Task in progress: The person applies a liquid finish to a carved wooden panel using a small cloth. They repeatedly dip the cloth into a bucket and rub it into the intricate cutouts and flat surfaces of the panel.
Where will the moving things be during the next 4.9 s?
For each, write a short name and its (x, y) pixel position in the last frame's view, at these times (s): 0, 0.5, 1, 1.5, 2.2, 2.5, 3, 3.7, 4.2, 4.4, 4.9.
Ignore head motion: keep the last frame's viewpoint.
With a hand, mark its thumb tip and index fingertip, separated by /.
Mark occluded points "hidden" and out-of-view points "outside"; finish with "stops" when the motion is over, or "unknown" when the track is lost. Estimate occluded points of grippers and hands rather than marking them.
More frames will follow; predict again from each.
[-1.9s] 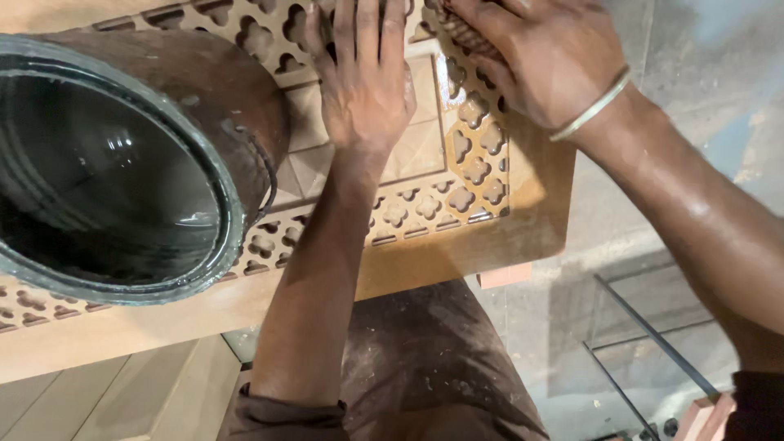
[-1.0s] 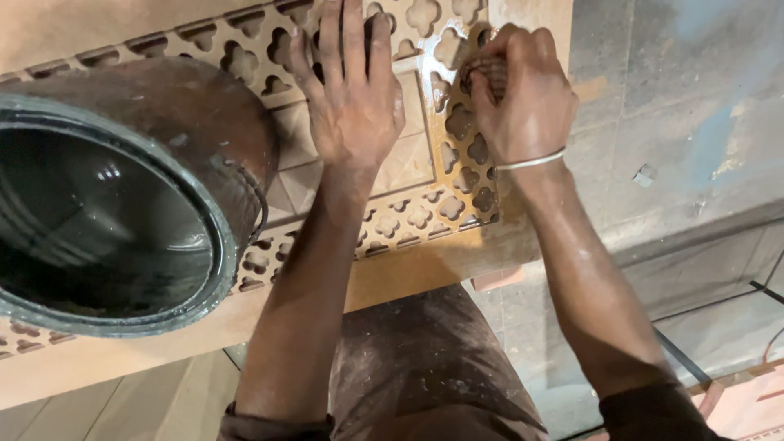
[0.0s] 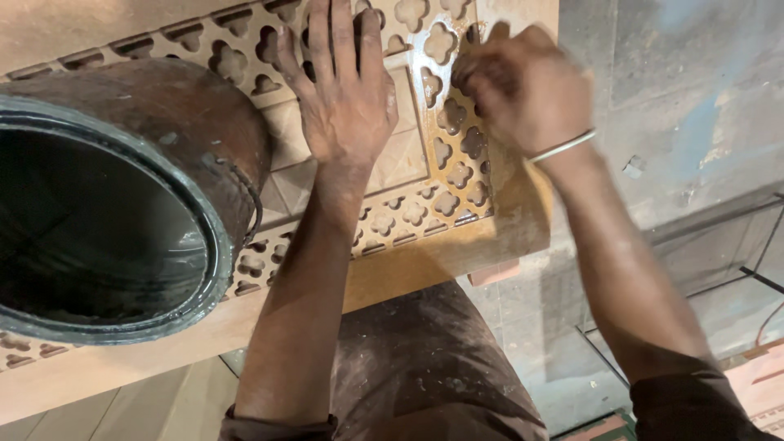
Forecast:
small brown striped cloth: (483, 74) (454, 34) (461, 24) (450, 31) (440, 42) (439, 45) (439, 44) (437, 43) (401, 10) (408, 3) (414, 11)
right hand: (477, 80)/(482, 58) (453, 43)/(462, 20) (456, 28)/(468, 9) (449, 52)/(455, 28) (479, 64)/(454, 36) (462, 59)/(445, 40) (476, 66)/(447, 43) (472, 60)/(442, 32) (420, 19)/outside (416, 27)/outside (450, 35)/(424, 12)

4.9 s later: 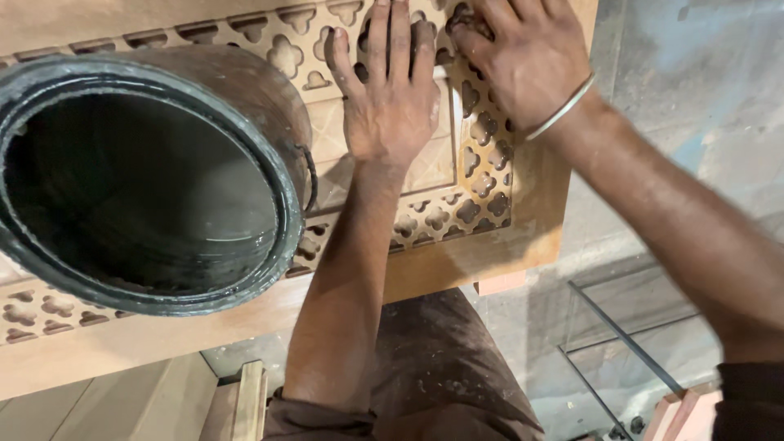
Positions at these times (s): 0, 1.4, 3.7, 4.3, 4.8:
small brown striped cloth: (466, 25) (482, 13) hidden (545, 184) (537, 265)
left hand: (424, 79)/(419, 25) (423, 79)/(414, 32) (420, 68)/(418, 21) (409, 71)/(413, 25) (415, 74)/(419, 22)
right hand: (497, 50)/(474, 27) (510, 25)/outside (566, 14)/(544, 4) (551, 179)/(539, 170) unknown

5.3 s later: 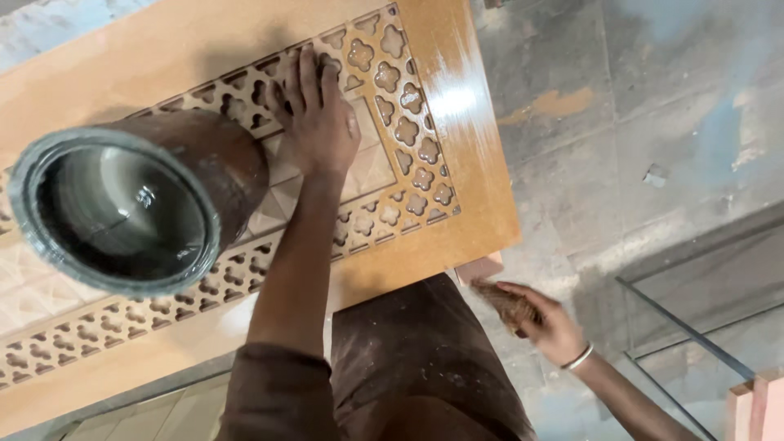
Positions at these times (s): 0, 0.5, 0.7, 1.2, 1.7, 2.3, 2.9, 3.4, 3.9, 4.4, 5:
small brown striped cloth: (507, 305) (343, 291) (142, 236) (120, 251) (214, 239) (285, 166) (402, 33) (386, 31) (371, 0) outside (355, 60)
left hand: (342, 105)/(328, 67) (330, 254)/(309, 218) (313, 269)/(288, 238) (310, 280)/(281, 244) (318, 263)/(285, 242) (429, 251)/(382, 237) (440, 190)/(402, 186) (436, 169)/(409, 180) (429, 131)/(407, 180) (391, 99)/(402, 170) outside
right hand: (512, 311)/(501, 281) (359, 290)/(346, 253) (206, 266)/(197, 231) (96, 256)/(77, 241) (215, 241)/(219, 231) (306, 146)/(264, 143) (375, 5)/(362, 25) (375, 13)/(370, 40) outside/(335, 6) outside/(318, 22) (347, 17)/(372, 62)

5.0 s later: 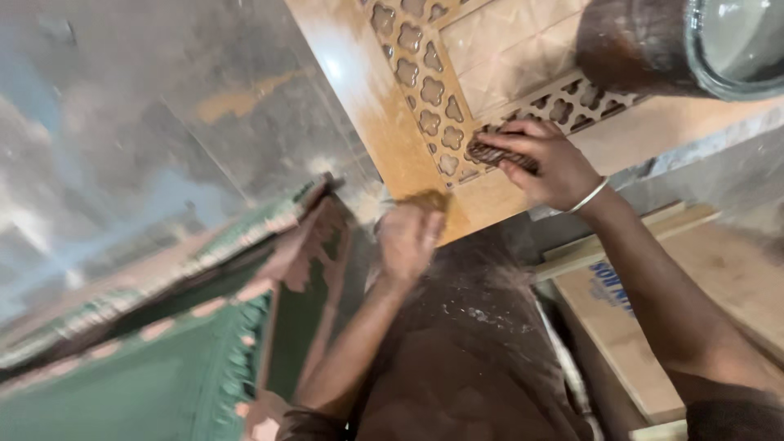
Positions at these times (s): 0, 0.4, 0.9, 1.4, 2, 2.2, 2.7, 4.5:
small brown striped cloth: (499, 151) (452, 162) (448, 162) (451, 167) (447, 156) (432, 151) (435, 145) (472, 177)
left hand: (439, 213)/(425, 214) (402, 163)/(366, 151) (403, 163)/(374, 150) (408, 161)/(381, 147) stops
right hand: (503, 180)/(484, 151) (473, 174)/(448, 156) (464, 168)/(444, 159) (472, 173)/(446, 166) (464, 169)/(437, 161) (455, 155)/(427, 154) (457, 148)/(430, 148) (492, 182)/(467, 171)

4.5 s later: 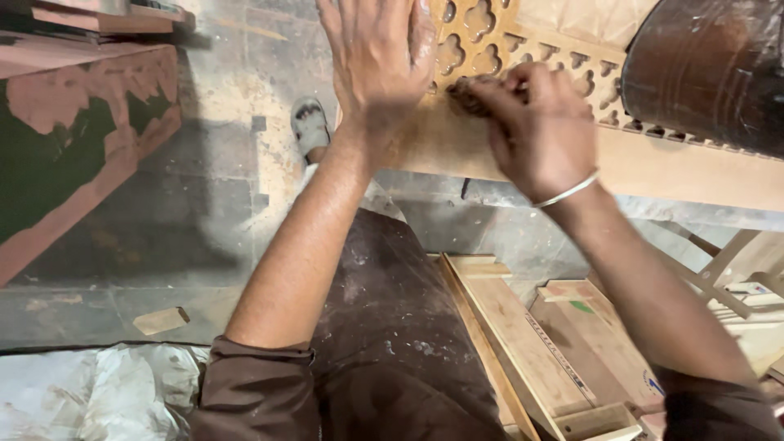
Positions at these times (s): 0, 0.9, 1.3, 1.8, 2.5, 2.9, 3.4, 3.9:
small brown striped cloth: (475, 96) (478, 106) (508, 94) (540, 92) (526, 104) (496, 119) (567, 85) (532, 69)
right hand: (495, 117)/(476, 82) (487, 135)/(484, 94) (512, 123)/(511, 90) (529, 122)/(520, 90) (525, 130)/(516, 97) (507, 132)/(504, 109) (548, 107)/(544, 71) (524, 84)/(526, 66)

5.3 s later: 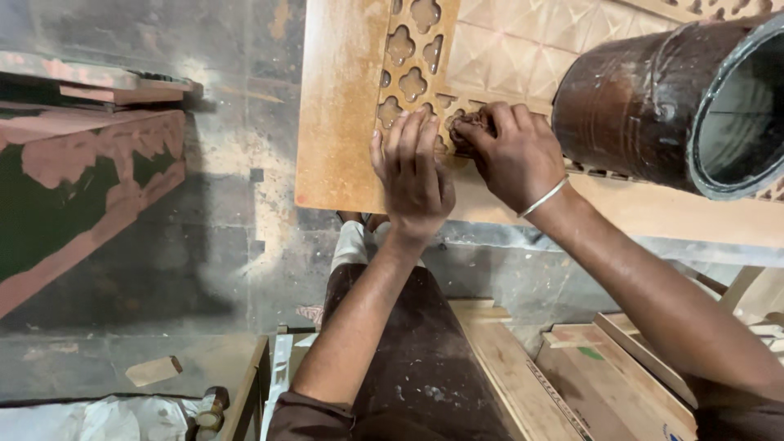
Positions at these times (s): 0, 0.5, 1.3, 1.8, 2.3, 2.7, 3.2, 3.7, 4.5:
small brown striped cloth: (470, 130) (448, 105) (451, 116) (453, 108) (450, 97) (426, 92) (395, 129) (428, 133) (477, 139)
left hand: (432, 163)/(432, 120) (430, 160)/(426, 118) (430, 158)/(423, 117) (436, 157)/(422, 118) (416, 163)/(406, 132) (325, 84)/(294, 34) (339, 76)/(314, 24) (341, 78)/(320, 29) (341, 70)/(333, 39)
right hand: (479, 142)/(463, 117) (453, 107)/(453, 85) (439, 110)/(446, 96) (451, 106)/(458, 93) (452, 116)/(451, 74) (454, 82)/(429, 62) (433, 116)/(400, 92) outside (491, 173)/(495, 132)

